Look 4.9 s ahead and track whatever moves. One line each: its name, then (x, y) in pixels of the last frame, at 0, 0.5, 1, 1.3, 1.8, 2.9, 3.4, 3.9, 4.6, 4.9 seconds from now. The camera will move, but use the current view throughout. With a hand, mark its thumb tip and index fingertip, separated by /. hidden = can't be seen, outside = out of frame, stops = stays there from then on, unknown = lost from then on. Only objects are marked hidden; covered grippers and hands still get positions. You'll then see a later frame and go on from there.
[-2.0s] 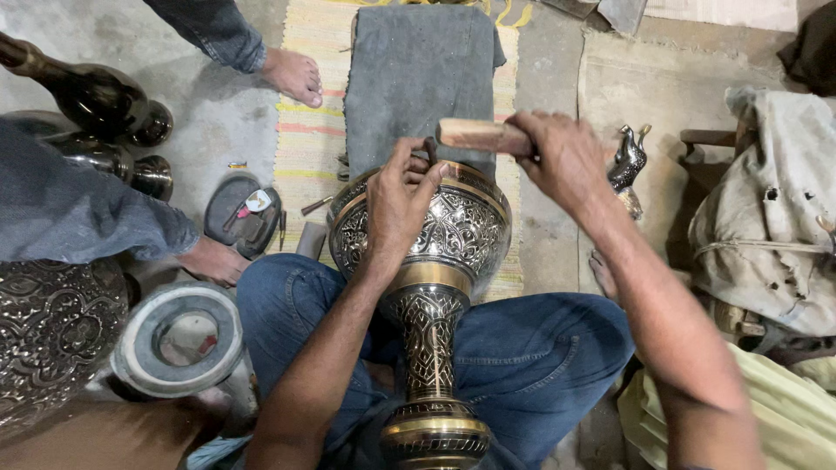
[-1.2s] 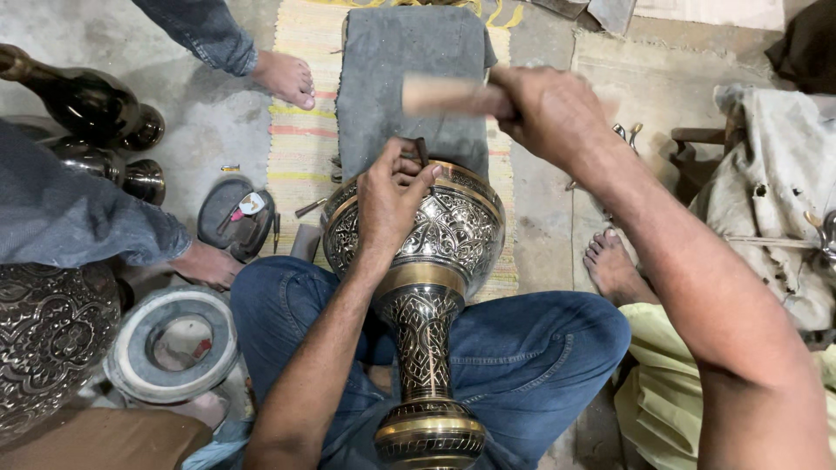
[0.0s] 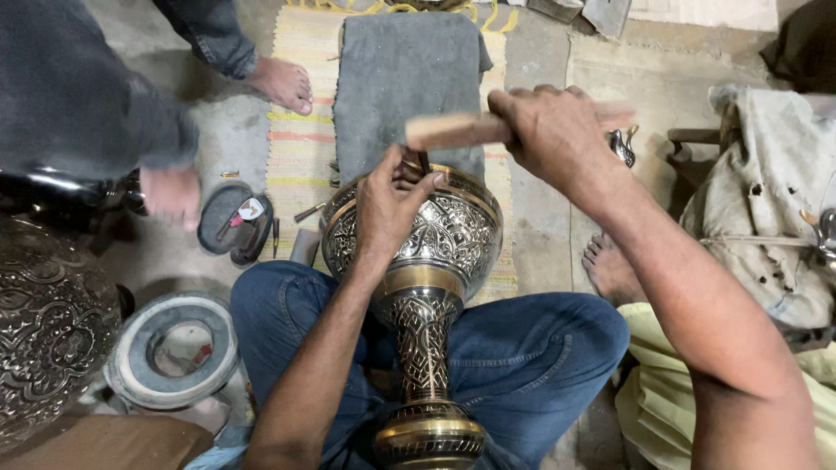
wooden mallet stick: (516, 125) (500, 116) (525, 130) (506, 121) (512, 131) (525, 140) (509, 133) (527, 156) (537, 264) (520, 261)
small metal chisel: (423, 161) (424, 159) (427, 164) (428, 162) (430, 164) (435, 173) (437, 172) (435, 184) (322, 290) (304, 232)
left hand: (436, 175)/(419, 162) (438, 175)/(423, 167) (440, 178)/(425, 169) (441, 180)/(422, 167) (442, 181)/(425, 174) (449, 188)/(428, 170) (450, 189)/(434, 177) (451, 195)/(428, 172) (335, 300)/(335, 290) (308, 235)/(313, 233)
right hand: (509, 126)/(509, 117) (501, 142)/(507, 117) (518, 130)/(514, 116) (509, 147)/(505, 124) (516, 142)/(508, 132) (522, 144)/(521, 130) (510, 163)/(514, 139) (525, 162)/(520, 142) (510, 263)/(519, 248) (503, 241)/(502, 240)

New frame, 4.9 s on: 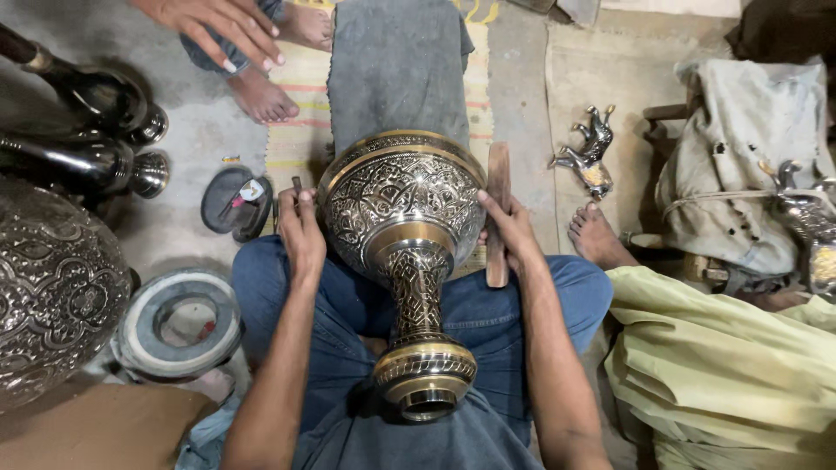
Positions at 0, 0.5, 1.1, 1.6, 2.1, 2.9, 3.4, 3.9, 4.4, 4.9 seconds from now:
wooden mallet stick: (498, 215) (502, 207) (504, 189) (500, 188) (509, 155) (498, 158) (475, 147) (499, 139) (496, 192) (476, 198)
small metal chisel: (298, 191) (305, 171) (297, 148) (303, 135) (308, 136) hidden hidden hidden (379, 179) (430, 183)
left hand: (302, 192)/(306, 193) (308, 175)/(311, 181) (297, 150)/(307, 149) (304, 138)/(311, 146) (313, 138)/(317, 145) (318, 103)/(314, 108) (357, 127)/(354, 153) (321, 110)/(301, 117) (395, 184)/(387, 165) (439, 196)/(438, 169)
right hand: (482, 196)/(481, 197) (483, 187)/(483, 197) (488, 175)/(490, 175) (487, 172)/(485, 180) (491, 135)/(490, 150) (472, 148)/(480, 162) (457, 143)/(465, 155) (477, 135)/(479, 125) (480, 220)/(504, 187) (482, 226)/(493, 183)

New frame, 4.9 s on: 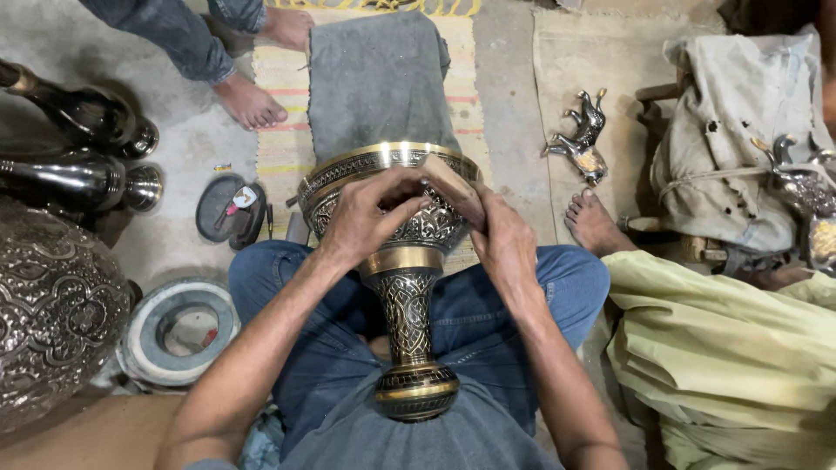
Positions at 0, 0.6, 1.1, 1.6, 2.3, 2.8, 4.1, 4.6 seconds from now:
wooden mallet stick: (468, 200) (511, 187) (510, 204) (519, 197) (508, 206) (520, 199) (507, 207) (510, 200)
small metal chisel: (415, 192) (422, 195) (423, 201) (432, 198) (423, 199) (430, 199) (417, 206) (425, 206)
left hand: (425, 205)/(423, 176) (424, 215)/(430, 185) (428, 217)/(435, 190) (431, 217)/(439, 190) (429, 219)/(436, 190) (425, 219)/(438, 190) (418, 221)/(425, 193) (421, 225)/(427, 198)
right hand: (476, 228)/(484, 184) (507, 201)/(516, 167) (514, 212)/(518, 190) (511, 213)/(520, 190) (512, 215)/(520, 193) (514, 214)/(523, 191) (512, 218)/(516, 194) (508, 218)/(514, 194)

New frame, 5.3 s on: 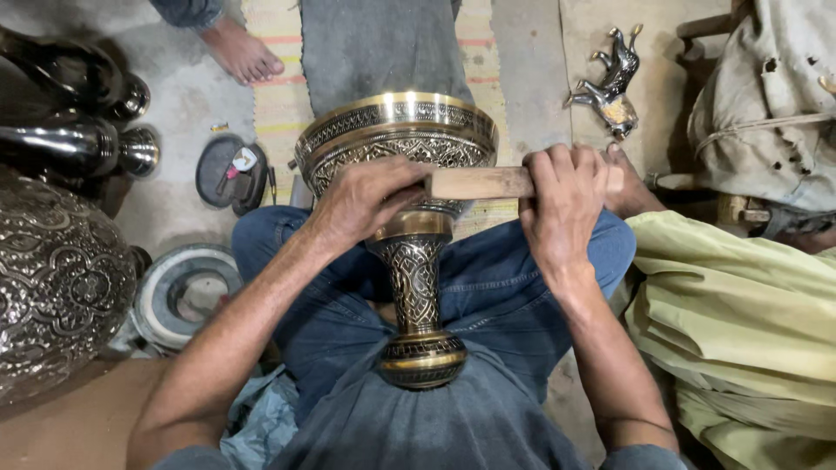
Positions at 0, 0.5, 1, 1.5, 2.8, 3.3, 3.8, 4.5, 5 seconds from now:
wooden mallet stick: (522, 181) (536, 176) (520, 191) (533, 190) (533, 172) (451, 29) (378, 3) outside (391, 0)
small metal chisel: (422, 184) (434, 184) (424, 190) (432, 192) (358, 138) (318, 114) (331, 111) (330, 122) (334, 118)
left hand: (425, 198)/(435, 170) (425, 204)/(438, 174) (424, 202)/(436, 177) (423, 207)/(440, 182) (374, 148)/(372, 115) (341, 115)/(324, 102) (356, 116)/(343, 115) (354, 116)/(342, 112) (360, 121)/(344, 119)
right hand: (528, 190)/(533, 163) (526, 191)/(537, 162) (527, 193)/(531, 167) (527, 193)/(533, 167) (516, 172)/(532, 153) (451, 36)/(441, 10) (385, 15)/outside (381, 2)/outside (396, 7)/outside

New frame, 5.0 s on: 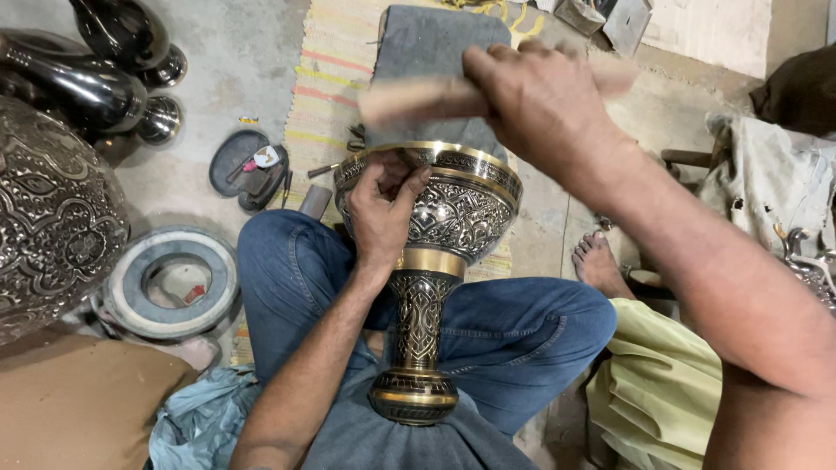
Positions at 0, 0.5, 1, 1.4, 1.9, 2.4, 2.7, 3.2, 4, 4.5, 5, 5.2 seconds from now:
wooden mallet stick: (496, 93) (525, 103) (501, 112) (509, 118) (520, 121) (529, 124) (528, 128) (540, 144) (550, 162) (526, 154) (509, 165) (502, 161)
small metal chisel: (401, 164) (401, 174) (400, 173) (402, 174) (406, 172) (413, 173) (420, 170) (432, 170) (434, 183) (422, 199) (411, 214) (411, 212)
left hand: (424, 174)/(409, 168) (426, 179)/(406, 173) (426, 178)/(411, 171) (428, 178)/(412, 173) (430, 177)/(415, 165) (435, 180)/(423, 165) (440, 180)/(429, 163) (445, 187)/(436, 168) (447, 193)/(444, 173) (434, 206)/(415, 193) (434, 212)/(418, 201) (435, 213)/(422, 206)
right hand: (498, 99)/(489, 82) (502, 104)/(493, 90) (505, 114)/(498, 96) (510, 113)/(504, 99) (521, 114)/(509, 100) (519, 120)/(517, 108) (534, 126)/(529, 113) (535, 155)/(539, 130) (541, 164)/(548, 147) (506, 154)/(502, 136) (503, 172)/(500, 143) (498, 172)/(509, 141)

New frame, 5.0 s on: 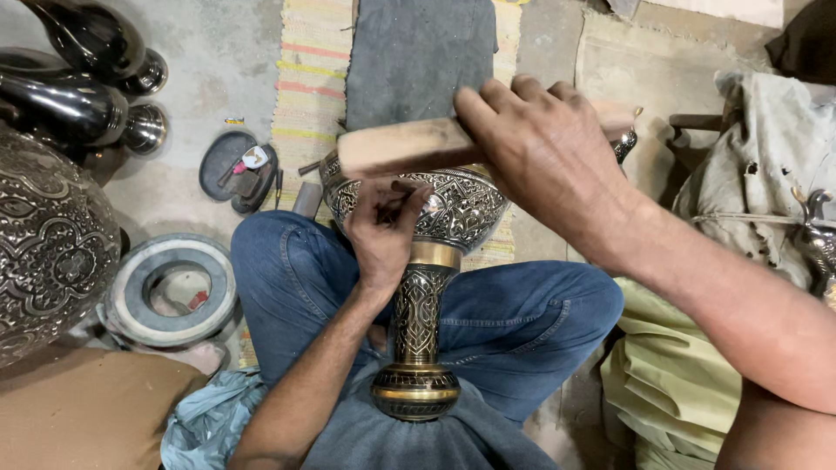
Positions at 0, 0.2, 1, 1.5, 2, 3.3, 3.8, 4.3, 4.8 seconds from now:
wooden mallet stick: (490, 136) (482, 133) (497, 138) (537, 132) (521, 143) (522, 137) (547, 138) (544, 142) (563, 153)
small metal chisel: (398, 197) (397, 196) (399, 195) (395, 202) (405, 196) (424, 183) (424, 185) (421, 186) (412, 199)
left hand: (422, 193)/(404, 183) (423, 194)/(408, 188) (421, 192)/(405, 178) (426, 192)/(407, 180) (427, 188)/(411, 176) (440, 196)/(427, 178) stops
right hand: (485, 144)/(478, 113) (480, 144)/(488, 110) (499, 139)/(495, 111) (503, 141)/(501, 111) (516, 142)/(516, 110) (526, 149)/(537, 120) (531, 143)/(545, 119) (540, 142)/(542, 120) (538, 149)/(543, 125)

